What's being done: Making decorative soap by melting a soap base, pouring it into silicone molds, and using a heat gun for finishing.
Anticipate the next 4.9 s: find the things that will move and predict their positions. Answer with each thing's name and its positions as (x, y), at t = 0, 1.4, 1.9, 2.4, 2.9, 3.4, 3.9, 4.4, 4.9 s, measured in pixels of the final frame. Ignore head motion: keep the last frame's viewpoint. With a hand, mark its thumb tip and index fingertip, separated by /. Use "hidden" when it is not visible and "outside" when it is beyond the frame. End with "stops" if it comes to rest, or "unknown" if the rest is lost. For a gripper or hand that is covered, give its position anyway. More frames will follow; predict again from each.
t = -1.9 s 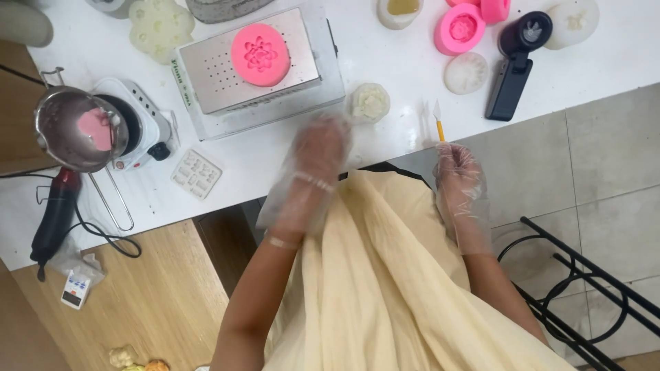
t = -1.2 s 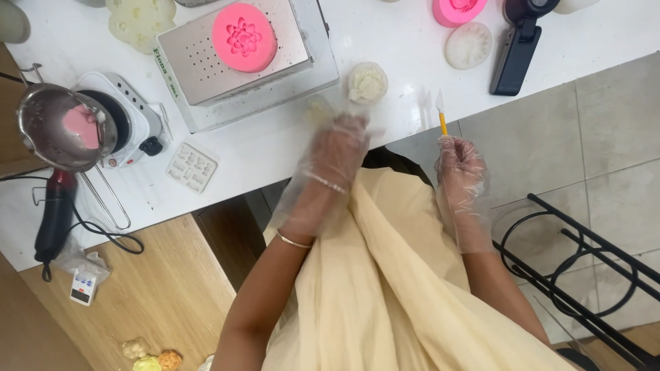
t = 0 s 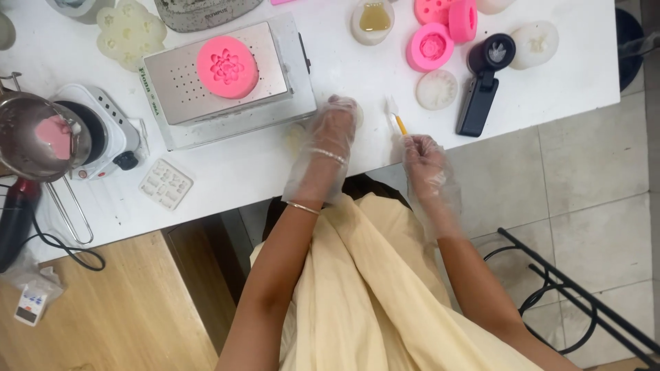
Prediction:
yellow-handled craft tool: (400, 124) (384, 100) (383, 91) stops
metal stirring spoon: (74, 149) (74, 149) (74, 149) (44, 168) (59, 159) (68, 150) (67, 154) (30, 171) (38, 178)
pink bear-shaped soap piece: (54, 135) (54, 135) (54, 135) (38, 177) (53, 163) (72, 163) (82, 171) (39, 171) (51, 169)
left hand: (344, 112)/(341, 108) (259, 193)/(260, 156) (102, 238)/(95, 235) (111, 212)/(141, 201) (134, 201)/(159, 205) (120, 203)/(147, 204) (125, 202)/(152, 202) (139, 198)/(165, 197) (138, 197)/(161, 200)
right hand: (409, 138)/(408, 141) (390, 125)/(400, 109) (95, 182)/(138, 183) (49, 187)/(86, 187) (62, 181)/(93, 175) (67, 159)/(102, 148) (86, 150)/(102, 154) (50, 183)/(65, 173) (55, 185)/(64, 172)

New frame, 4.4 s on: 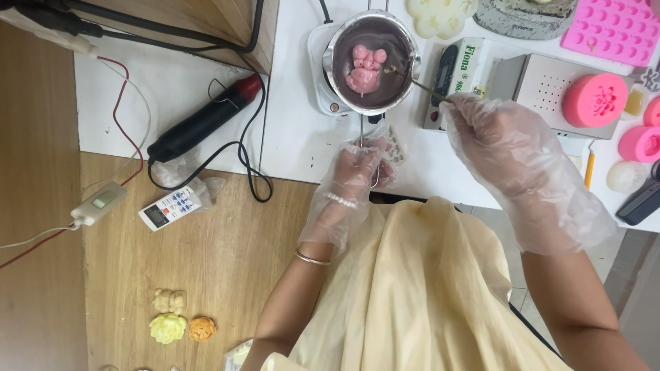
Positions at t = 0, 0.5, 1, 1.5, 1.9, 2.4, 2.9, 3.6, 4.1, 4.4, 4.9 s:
yellow-handled craft tool: (589, 168) (589, 168) (589, 168) (589, 168) (589, 168) (589, 168) (589, 168) (564, 168) outside outside hidden
translucent oval silicone mold with cream soap: (529, 172) (529, 172) (529, 172) (529, 172) (529, 172) (529, 172) (529, 172) (529, 172) (529, 172) (529, 172) (501, 165)
metal stirring spoon: (421, 85) (406, 91) (414, 77) (398, 97) (382, 92) (393, 80) (414, 82) stops
left hand: (381, 142)/(388, 151) (382, 141)/(386, 153) (386, 145)/(388, 149) (376, 139)/(379, 152) (375, 138)/(377, 153) (376, 137)/(379, 152) (379, 160)/(364, 144) (563, 207)/(549, 179) (556, 205)/(519, 188) (545, 200)/(507, 184) (491, 188)/(481, 145)
right hand: (445, 114)/(447, 109) (419, 110)/(426, 101) (423, 98)/(434, 107) (403, 108)/(405, 116) (402, 115)/(412, 119) (410, 104)/(414, 113) (466, 124)/(471, 109) (568, 184)/(572, 184) outside outside outside

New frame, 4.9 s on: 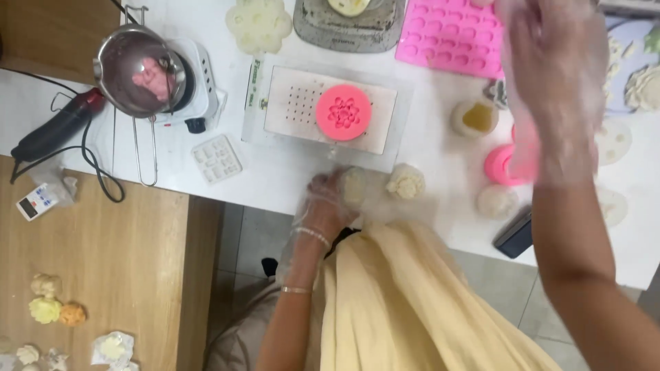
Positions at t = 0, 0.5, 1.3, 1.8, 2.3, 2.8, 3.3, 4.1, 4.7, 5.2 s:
translucent oval silicone mold with cream soap: (354, 188) (348, 198) (275, 218) (332, 243) (360, 241) (357, 239) (370, 249) (372, 249) (369, 255) (365, 268)
left hand: (356, 212)/(338, 167) (355, 221)/(341, 178) (281, 223)/(271, 194) (304, 244)/(322, 216) (347, 217)/(357, 209) (340, 209)/(354, 200) (357, 221)/(365, 212) (367, 225)/(366, 211) (361, 230)/(363, 216) (356, 243)/(360, 222)
right hand: (518, 25)/(523, 31) (402, 233)/(405, 226) (345, 237)/(356, 219) (352, 235)/(351, 220) (383, 246)/(381, 221) (383, 245)/(390, 209) (396, 247)/(391, 217) (390, 260)/(395, 220) (382, 270)/(396, 221) (366, 293)/(407, 224)

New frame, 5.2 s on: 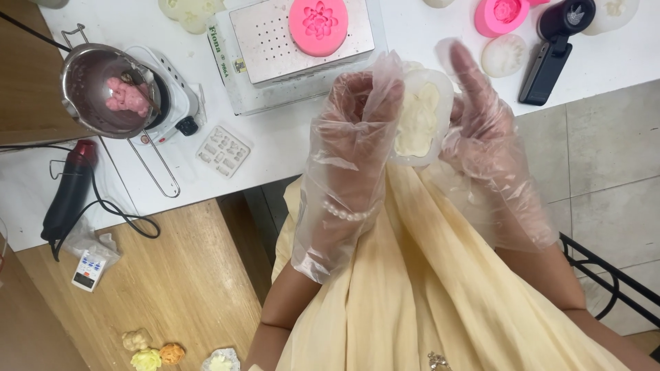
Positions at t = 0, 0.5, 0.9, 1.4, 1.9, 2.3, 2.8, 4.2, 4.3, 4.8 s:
black handheld blower fan: (554, 46) (554, 46) (554, 46) (554, 46) (554, 46) (554, 46) (554, 46) (621, 77) (622, 82) (592, 67)
left hand: (399, 93)/(391, 79) (422, 118)/(406, 78) (426, 119)/(405, 77) (424, 111)/(405, 78) (422, 105)/(405, 78) (428, 103)/(404, 78) (433, 127)/(409, 79) (375, 88)/(410, 61) (366, 91)/(402, 63) (357, 108)/(388, 75)
right hand: (432, 148)/(441, 61) (438, 152)/(453, 69) (438, 152)/(454, 67) (434, 156)/(448, 68) (428, 157)/(445, 73) (417, 155)/(436, 78) (441, 144)/(455, 70) (620, 113)/(569, 85) (607, 115)/(569, 86) (549, 124)/(586, 90)

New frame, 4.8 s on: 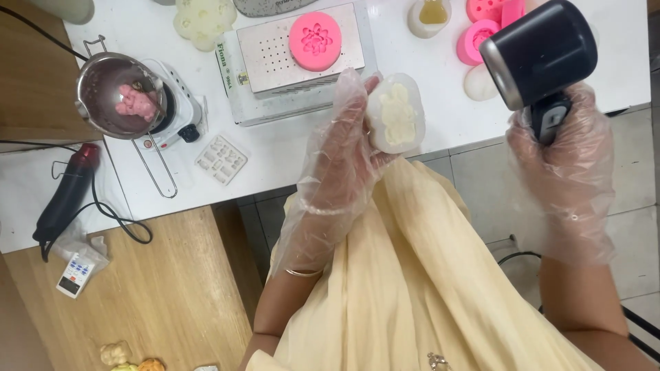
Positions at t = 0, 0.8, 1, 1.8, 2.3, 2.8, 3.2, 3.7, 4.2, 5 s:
translucent oval silicone mold with cream soap: (396, 113) (403, 117) (403, 115) (369, 115) (351, 103) (350, 106) (352, 107) (341, 101) (353, 112) (362, 92)
black handheld blower fan: (543, 74) (514, 81) (497, 81) (510, 57) (454, 92) (446, 106) (451, 112) (450, 121) (433, 115) (446, 105)
left hand: (351, 95)/(378, 80) (361, 101)/(383, 83) (359, 100)/(381, 81) (333, 100)/(379, 89) (310, 52)/(399, 42) (304, 46)/(412, 36) (307, 45)/(413, 41) (303, 53)/(375, 44) (314, 60)/(408, 52) (326, 29)/(431, 29)
right hand: (513, 119)/(538, 88) (512, 115)/(514, 57) (517, 113)/(538, 39) (495, 96)/(508, 70) (446, 133)/(467, 84) (430, 148)/(460, 103) (433, 147)/(460, 108) (426, 161)/(451, 127) (416, 161)/(436, 131) (426, 148)/(446, 114)

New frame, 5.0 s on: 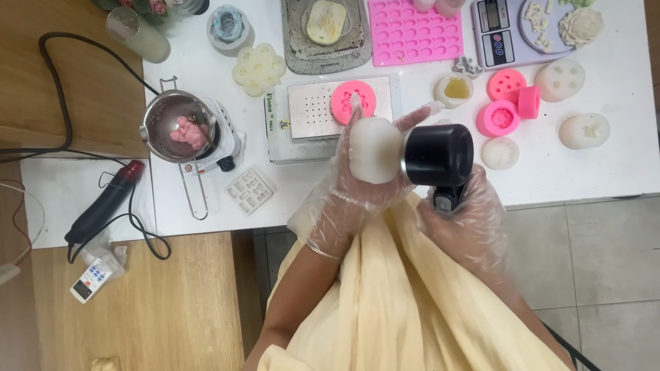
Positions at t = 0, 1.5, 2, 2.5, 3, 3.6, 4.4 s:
translucent oval silicone mold with cream soap: (375, 149) (387, 146) (387, 142) (393, 137) (393, 137) (387, 128) (392, 135)
black handheld blower fan: (440, 165) (459, 169) (456, 170) (453, 170) (456, 172) (459, 175) (455, 179)
left hand: (352, 101)/(432, 109) (369, 104)/(406, 117) (359, 102)/(400, 113) (399, 123)/(384, 109) (399, 122)/(385, 109) (400, 126)/(380, 103) (385, 117)/(383, 108)
right hand: (426, 200)/(443, 173) (438, 199)/(459, 177) (438, 200)/(456, 180) (438, 198)/(459, 176) (438, 199)/(459, 181) (440, 202)/(461, 184) (438, 202)/(455, 184)

